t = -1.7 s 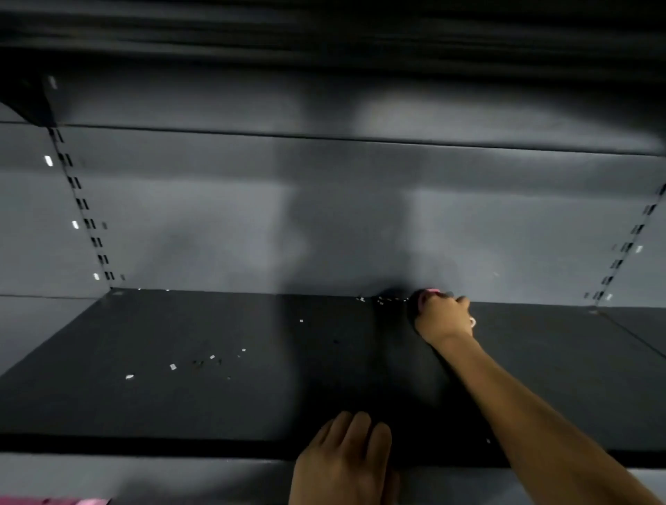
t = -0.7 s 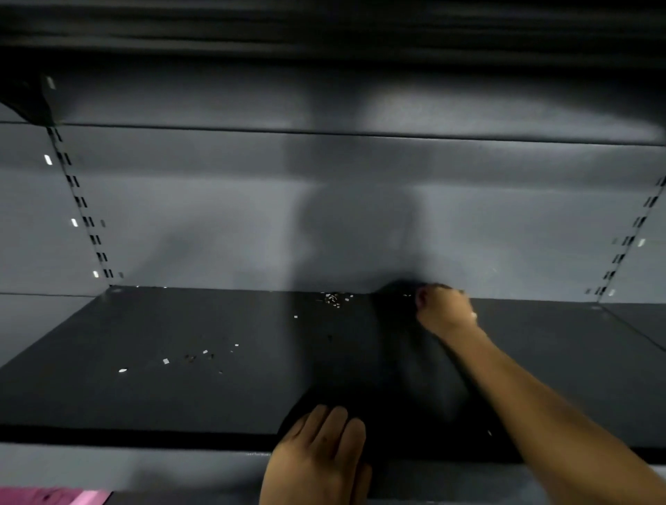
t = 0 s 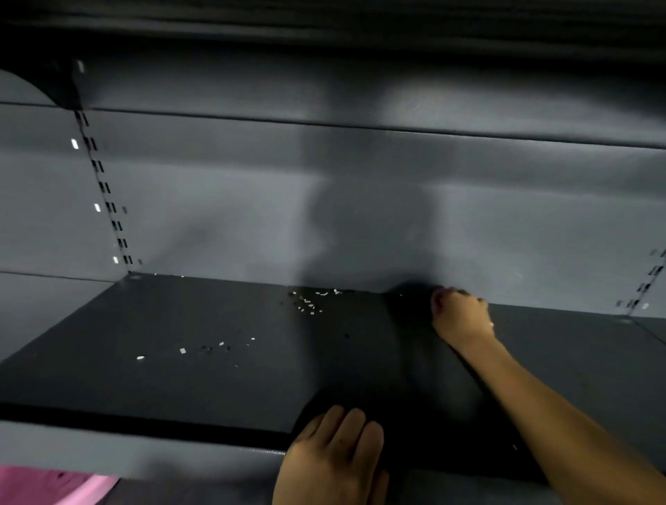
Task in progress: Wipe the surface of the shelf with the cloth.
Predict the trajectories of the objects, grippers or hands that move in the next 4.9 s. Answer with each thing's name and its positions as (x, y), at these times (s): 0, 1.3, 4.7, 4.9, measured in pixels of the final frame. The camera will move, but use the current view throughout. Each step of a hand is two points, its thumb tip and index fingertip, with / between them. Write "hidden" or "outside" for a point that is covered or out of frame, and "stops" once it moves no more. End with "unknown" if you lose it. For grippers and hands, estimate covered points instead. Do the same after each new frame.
pink cloth: (439, 300) (307, 293) hidden hidden
right hand: (442, 310)/(438, 304) (310, 295)/(308, 304) unknown

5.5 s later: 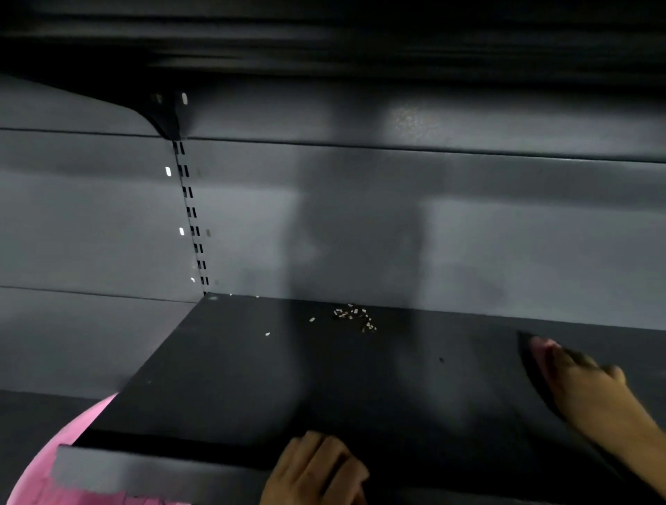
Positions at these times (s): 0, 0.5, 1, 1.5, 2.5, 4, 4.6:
pink cloth: (545, 357) (351, 312) (398, 310) (317, 299) (259, 299) (215, 311) (265, 326)
left hand: (353, 473)/(353, 484) (342, 463)/(331, 457) (224, 434)/(227, 426) (213, 452)/(225, 442) (226, 454)/(229, 452) (211, 462)/(207, 456) (118, 454)/(119, 453)
right hand: (546, 372)/(537, 344) (361, 336)/(357, 310) (393, 316)/(394, 312) (326, 307)/(316, 297) (256, 300)/(264, 300) (229, 316)/(219, 302) (273, 332)/(264, 316)

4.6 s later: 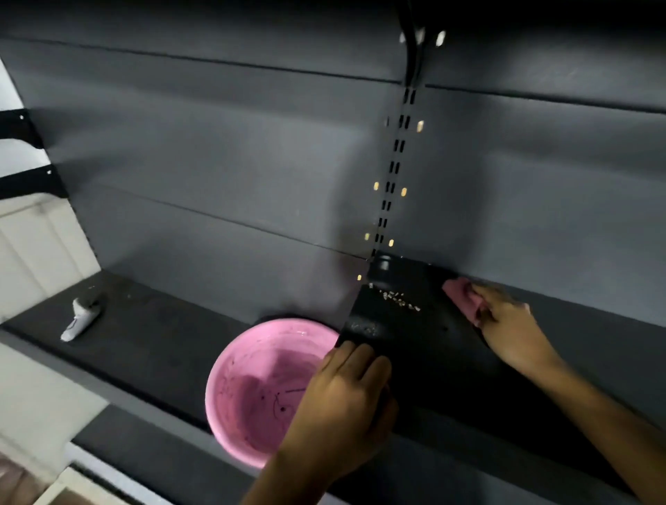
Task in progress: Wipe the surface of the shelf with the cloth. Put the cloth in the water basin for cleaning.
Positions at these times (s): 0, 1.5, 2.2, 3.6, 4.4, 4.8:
pink cloth: (464, 298) (324, 285) (403, 263) (292, 301) (267, 330) (263, 341)
left hand: (386, 390)/(379, 388) (237, 354)/(244, 345) (223, 386)/(237, 366) (278, 302)/(275, 268) (239, 318)/(243, 310) (238, 308)/(238, 320)
right hand: (477, 307)/(461, 287) (325, 289)/(331, 277) (389, 262)/(397, 264) (297, 284)/(299, 289) (317, 315)/(309, 316) (307, 303)/(306, 310)

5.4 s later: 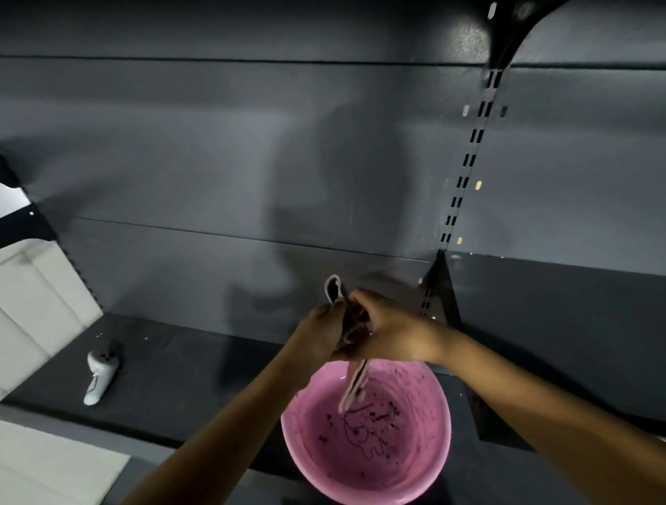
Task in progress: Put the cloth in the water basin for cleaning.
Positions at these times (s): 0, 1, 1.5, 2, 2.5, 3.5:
pink cloth: (351, 338) (359, 379) (360, 359) (344, 350) (360, 442) (349, 425)
left hand: (344, 300)/(359, 319) (356, 336)/(365, 331) (338, 347)/(353, 316) (326, 328)/(332, 319) (353, 443)/(354, 412) (322, 462)/(332, 458)
right hand: (338, 347)/(350, 326) (361, 376)/(363, 333) (361, 354)/(385, 347) (356, 361)/(362, 338) (369, 468)/(366, 436) (366, 445)/(362, 430)

